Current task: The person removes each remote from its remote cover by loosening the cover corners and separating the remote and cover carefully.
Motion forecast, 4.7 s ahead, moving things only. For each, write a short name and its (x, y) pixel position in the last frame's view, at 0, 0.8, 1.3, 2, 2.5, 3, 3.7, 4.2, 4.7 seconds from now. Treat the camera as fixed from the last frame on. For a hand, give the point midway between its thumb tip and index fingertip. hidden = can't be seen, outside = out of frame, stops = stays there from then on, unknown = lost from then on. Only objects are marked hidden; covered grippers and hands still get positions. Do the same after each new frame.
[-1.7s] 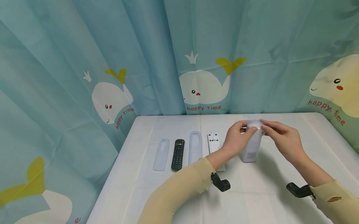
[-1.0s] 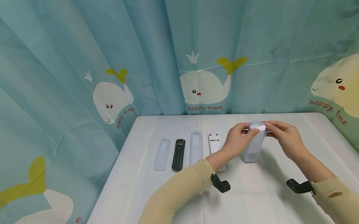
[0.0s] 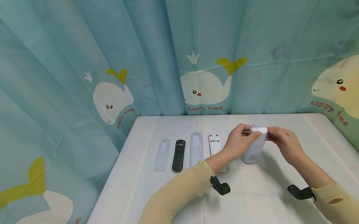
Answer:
left hand: (258, 132) (252, 125) (250, 126) (248, 133) (249, 133) (248, 133) (245, 137) (243, 140) (243, 142)
right hand: (266, 131) (262, 129) (263, 130) (264, 135) (264, 136) (262, 136) (262, 138) (260, 142) (260, 145)

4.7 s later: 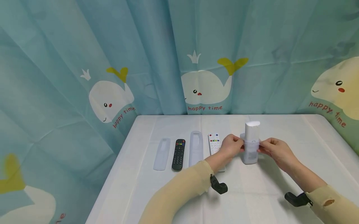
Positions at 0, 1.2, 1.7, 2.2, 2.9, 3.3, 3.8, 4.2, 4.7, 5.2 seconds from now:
right hand: (259, 145) (263, 141) (263, 141) (261, 140) (261, 144) (258, 146) (262, 136) (254, 126) (253, 120) (256, 122)

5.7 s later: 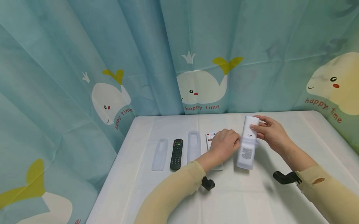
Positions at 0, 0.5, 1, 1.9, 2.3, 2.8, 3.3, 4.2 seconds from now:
translucent silicone remote cover: (247, 152) (246, 154) (242, 158) (242, 161) (243, 155) (242, 154) (245, 154) (242, 160)
left hand: (238, 141) (239, 141) (250, 144) (251, 151) (237, 141) (235, 140) (237, 144) (251, 149)

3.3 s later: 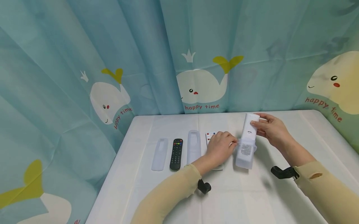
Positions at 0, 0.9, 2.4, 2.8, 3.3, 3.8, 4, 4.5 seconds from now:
white remote control: (248, 138) (245, 137) (246, 137) (247, 137) (248, 136) (253, 132) (253, 132) (250, 134)
left hand: (237, 144) (252, 148) (236, 142) (236, 142) (237, 143) (239, 148) (239, 145) (251, 148)
right hand: (253, 119) (248, 122) (253, 117) (252, 117) (252, 117) (259, 114) (260, 115) (255, 117)

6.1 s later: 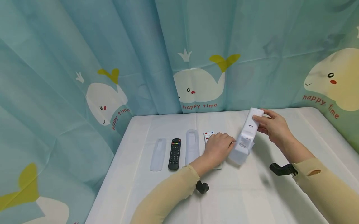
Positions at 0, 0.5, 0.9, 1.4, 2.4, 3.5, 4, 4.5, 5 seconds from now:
white remote control: (250, 131) (250, 131) (252, 127) (254, 123) (250, 127) stops
translucent silicone remote cover: (241, 151) (241, 152) (245, 151) (245, 148) (242, 152) (244, 158) (244, 161) stops
left hand: (235, 143) (232, 145) (233, 149) (237, 150) (243, 153) (245, 156) (244, 158) (245, 154) (245, 155)
right hand: (255, 112) (256, 113) (259, 110) (262, 106) (257, 110) (253, 114) (251, 118) (253, 116) (254, 114)

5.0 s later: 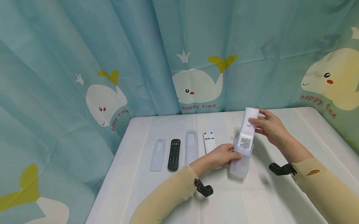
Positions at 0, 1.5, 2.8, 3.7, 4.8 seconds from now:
white remote control: (248, 129) (246, 130) (257, 116) (258, 121) (256, 136)
translucent silicone remote cover: (241, 161) (237, 164) (236, 162) (233, 149) (236, 147)
left hand: (243, 155) (240, 153) (239, 156) (231, 143) (234, 142)
right hand: (253, 114) (250, 116) (264, 108) (262, 121) (263, 141)

